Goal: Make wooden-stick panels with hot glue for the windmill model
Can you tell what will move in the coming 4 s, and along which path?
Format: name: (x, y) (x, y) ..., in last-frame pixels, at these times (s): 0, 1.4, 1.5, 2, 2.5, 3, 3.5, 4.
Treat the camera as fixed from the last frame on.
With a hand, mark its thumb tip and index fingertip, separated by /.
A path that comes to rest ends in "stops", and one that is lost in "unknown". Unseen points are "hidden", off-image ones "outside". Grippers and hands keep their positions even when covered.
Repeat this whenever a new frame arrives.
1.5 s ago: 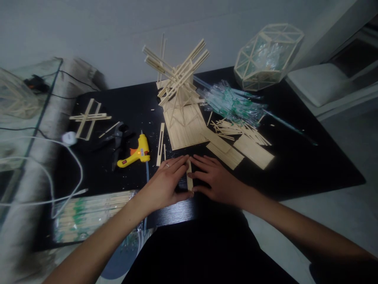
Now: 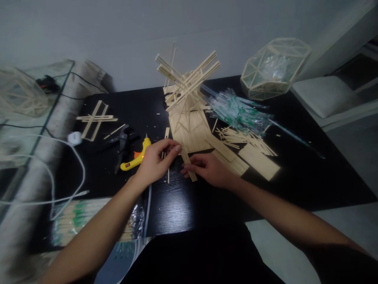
narrow wooden-stick strip: (188, 163) (185, 165) (186, 165) (183, 161) (180, 156) (178, 152) (170, 145) (174, 148)
left hand: (181, 146)/(181, 150) (183, 147)/(175, 157) (184, 147)/(177, 156) (181, 145)/(175, 155) (176, 142)/(170, 153) (170, 136)/(166, 149) (159, 128)/(155, 144) (164, 131)/(159, 146)

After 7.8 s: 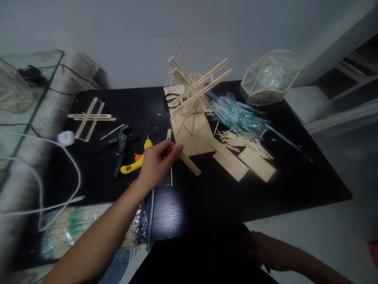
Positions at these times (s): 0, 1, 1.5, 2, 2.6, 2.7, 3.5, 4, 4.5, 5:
narrow wooden-stick strip: (187, 161) (186, 158) (184, 153) (182, 153) (183, 155) (182, 154) (195, 145) (194, 145) (195, 153) (195, 161)
left hand: (181, 147)/(177, 157) (190, 150)/(182, 158) (188, 147)/(180, 156) (190, 149)/(181, 157) (183, 143)/(178, 150) (184, 145)/(178, 153) (185, 147)/(180, 154) (177, 140)/(177, 147) (191, 159)/(186, 163) (196, 172)/(188, 176)

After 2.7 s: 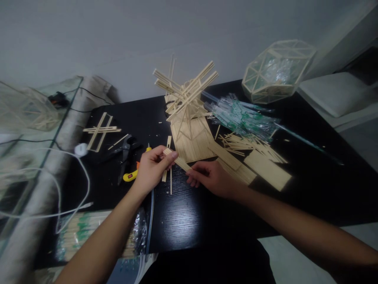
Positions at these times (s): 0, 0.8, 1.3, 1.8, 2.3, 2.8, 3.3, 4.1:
narrow wooden-stick strip: (179, 161) (192, 151) (190, 151) (193, 159) (193, 168) (188, 175) (187, 174) (188, 180)
left hand: (178, 152)/(174, 160) (180, 154)/(177, 161) (172, 148)/(173, 154) (187, 166)/(183, 170) (193, 179)/(186, 184) (192, 173)/(185, 179) (193, 168)/(182, 177) (194, 172)/(187, 180)
right hand: (185, 172)/(187, 178) (203, 144)/(206, 155) (205, 143)/(207, 153) (199, 150)/(202, 157) (195, 157)/(200, 150) (187, 179)/(187, 154) (184, 203)/(185, 152) (186, 202)/(183, 158)

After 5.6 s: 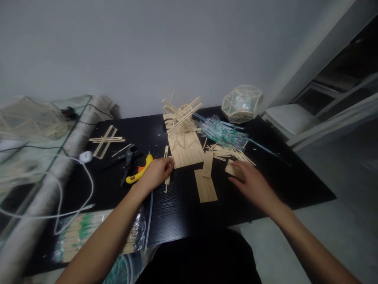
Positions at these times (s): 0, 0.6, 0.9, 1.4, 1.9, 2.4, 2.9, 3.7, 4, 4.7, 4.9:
medium-width wooden-stick panel: (207, 164) (209, 164) (209, 165) (203, 163) (193, 180) (186, 190) (182, 193) (180, 196) stops
wide wooden-stick panel: (236, 171) (234, 178) (237, 176) (235, 174) (210, 183) (200, 189) (195, 192) (194, 194) stops
left hand: (170, 167)/(173, 168) (202, 171)/(196, 174) (209, 171)/(201, 168) (204, 174)/(199, 174) (193, 189)/(197, 181) (189, 198)/(193, 189) (185, 199)/(189, 189) (183, 199)/(188, 192) stops
right hand: (230, 176)/(228, 166) (227, 179)/(229, 172) (224, 173)/(227, 168) (218, 171)/(216, 167) (199, 179)/(196, 174) (190, 189)/(186, 185) (188, 191)/(182, 188) (188, 195)/(182, 190) stops

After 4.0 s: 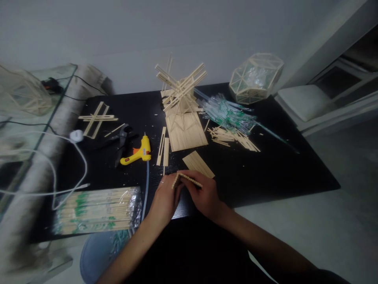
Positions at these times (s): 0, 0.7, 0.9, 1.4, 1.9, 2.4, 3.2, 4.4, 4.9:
narrow wooden-stick strip: (166, 151) (166, 151) (166, 151) (166, 151) (166, 151) (167, 150) (179, 181) stops
medium-width wooden-stick panel: (176, 181) (176, 181) (176, 181) (169, 169) (185, 172) (193, 172) (190, 180) (187, 181) (186, 181)
wide wooden-stick panel: (190, 180) (190, 180) (190, 180) (223, 161) (227, 159) stops
left hand: (180, 183)/(185, 176) (179, 183)/(185, 177) (180, 183)/(185, 176) (174, 175)/(171, 173) (190, 181)/(181, 190) (170, 155)/(161, 158) (184, 187)/(175, 203) (183, 201)/(185, 179) (186, 201)/(191, 185)
right hand: (184, 179)/(178, 174) (184, 179)/(178, 175) (184, 179)/(178, 175) (217, 158)/(223, 142) (191, 173)/(190, 160) (193, 172)/(192, 154) (194, 186)/(190, 183) (204, 175)/(200, 167) (202, 187)/(198, 170)

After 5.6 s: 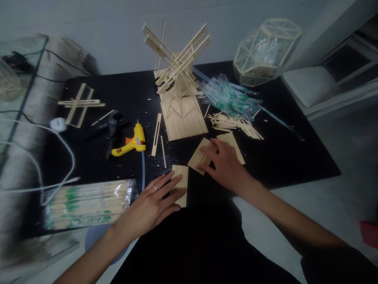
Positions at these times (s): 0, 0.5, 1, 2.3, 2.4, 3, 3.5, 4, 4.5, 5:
narrow wooden-stick strip: (175, 185) hidden hidden (178, 171) stops
medium-width wooden-stick panel: (181, 185) (190, 188) (190, 188) (187, 170) stops
wide wooden-stick panel: (201, 156) (199, 153) (200, 154) (216, 154) stops
yellow hot glue gun: (135, 141) (135, 141) (135, 141) (135, 141) (135, 141) (135, 141) (135, 141) (137, 139) (133, 141) (152, 163)
left hand: (178, 206)/(187, 192) (184, 206)/(195, 195) (184, 206)/(194, 195) (179, 190)/(182, 171) (179, 190)/(182, 171) (179, 189)/(182, 172) (140, 150)/(137, 141) (133, 147)/(128, 136) (134, 153)/(129, 140) (157, 168)/(148, 176)
right hand: (197, 165)/(200, 148) (197, 161)/(196, 147) (198, 161)/(198, 146) (188, 177)/(180, 166) (188, 176)/(180, 166) (189, 176)/(180, 171) (193, 174)/(180, 172) stops

